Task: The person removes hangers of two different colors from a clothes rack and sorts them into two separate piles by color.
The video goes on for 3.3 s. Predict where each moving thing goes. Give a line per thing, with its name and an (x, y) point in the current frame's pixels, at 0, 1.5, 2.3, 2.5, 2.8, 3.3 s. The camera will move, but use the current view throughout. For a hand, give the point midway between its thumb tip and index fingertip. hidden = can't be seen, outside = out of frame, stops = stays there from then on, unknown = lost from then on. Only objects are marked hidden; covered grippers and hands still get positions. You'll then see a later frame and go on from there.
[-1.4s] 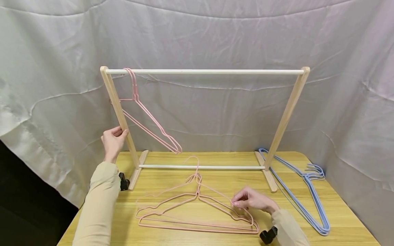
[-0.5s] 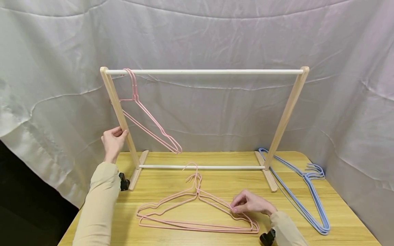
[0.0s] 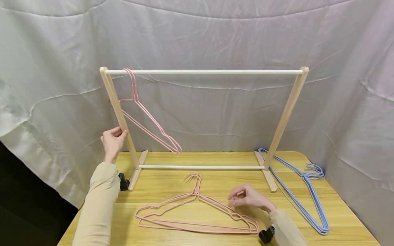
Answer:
right hand: (231, 201) (167, 137) (167, 137) stops

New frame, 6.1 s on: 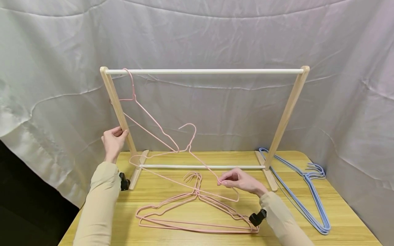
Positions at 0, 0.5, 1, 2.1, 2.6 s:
pink wire hanger: (187, 164) (193, 182) (195, 195) (196, 204) (196, 206)
right hand: (221, 184) (230, 200) (232, 210) (233, 212) (214, 174)

